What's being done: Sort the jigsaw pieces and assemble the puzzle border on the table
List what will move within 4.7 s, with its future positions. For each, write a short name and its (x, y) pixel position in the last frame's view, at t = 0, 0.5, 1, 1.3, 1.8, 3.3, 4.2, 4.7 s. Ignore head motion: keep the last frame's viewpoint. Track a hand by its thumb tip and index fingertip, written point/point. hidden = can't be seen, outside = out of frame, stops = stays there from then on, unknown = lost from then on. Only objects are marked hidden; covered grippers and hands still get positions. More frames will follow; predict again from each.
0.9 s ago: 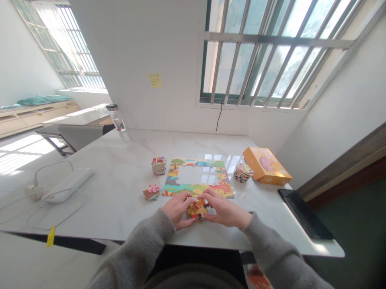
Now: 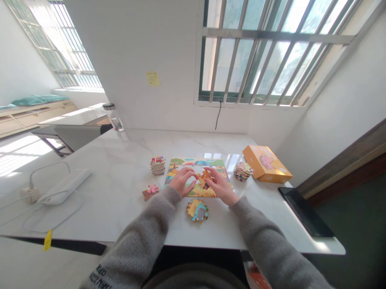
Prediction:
orange and yellow jigsaw piece: (202, 178) (202, 180) (200, 177) (199, 178) (198, 180) (182, 170) stops
left hand: (194, 181)/(197, 178) (193, 182)/(197, 178) (194, 185)/(197, 176) (195, 186)/(196, 177) (191, 186)/(194, 182) (180, 182)/(180, 174) (184, 181)/(183, 172) (183, 180)/(182, 172)
right hand: (205, 179)/(204, 169) (206, 175)/(211, 178) (204, 175)/(209, 179) (204, 175)/(209, 179) (205, 186)/(202, 179) (187, 173)/(182, 170) stops

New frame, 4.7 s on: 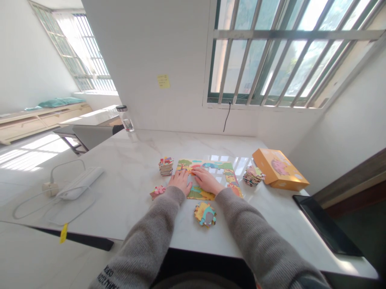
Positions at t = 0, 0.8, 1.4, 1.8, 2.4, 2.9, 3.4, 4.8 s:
gray, teal and yellow jigsaw piece: (206, 214) (206, 214) (206, 214) (206, 214) (206, 214) (206, 214) (206, 214) (206, 184)
left hand: (190, 182)/(190, 173) (189, 181)/(188, 173) (187, 181)/(186, 172) (188, 181)/(187, 172) (183, 181)/(186, 173) (182, 183)/(186, 176) (187, 183)/(188, 174) (199, 181)/(203, 175)
right hand: (196, 177)/(190, 172) (193, 175)/(188, 172) (194, 174)/(187, 172) (193, 175)/(187, 172) (193, 174)/(186, 173) (190, 175)/(184, 172) (202, 179)/(195, 176) (209, 193)/(208, 179)

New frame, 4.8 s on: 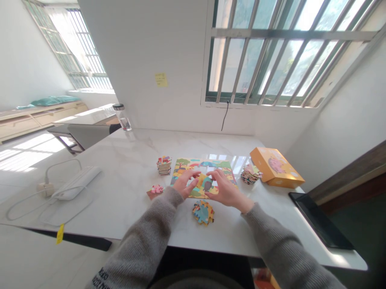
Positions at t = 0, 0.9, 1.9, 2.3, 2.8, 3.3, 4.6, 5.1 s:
gray, teal and yellow jigsaw piece: (204, 182) (201, 186) (204, 186) (204, 188) (197, 182) (186, 179) stops
left hand: (197, 180)/(201, 174) (197, 180)/(202, 175) (198, 190)/(204, 183) (197, 188)/(201, 182) (175, 175)/(181, 174) (177, 179)/(183, 178) (182, 184)/(187, 182) (182, 183)/(186, 181)
right hand: (207, 192)/(206, 177) (209, 194)/(201, 186) (210, 190)/(205, 181) (208, 192)/(204, 184) (201, 187)/(196, 180) (191, 183)/(188, 178) (203, 195)/(201, 195) (207, 224)/(203, 212)

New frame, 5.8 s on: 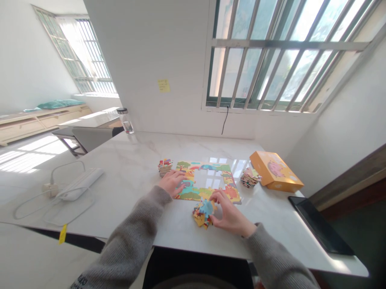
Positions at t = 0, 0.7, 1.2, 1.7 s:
light blue jigsaw piece: (207, 208) (209, 198) (208, 186) (208, 188)
left hand: (184, 185)/(188, 180) (206, 202)/(211, 189) (205, 192)/(206, 181) (204, 189)/(207, 183)
right hand: (214, 216)/(210, 204) (214, 206)/(214, 193) (213, 190)/(210, 177) (213, 186)/(209, 177)

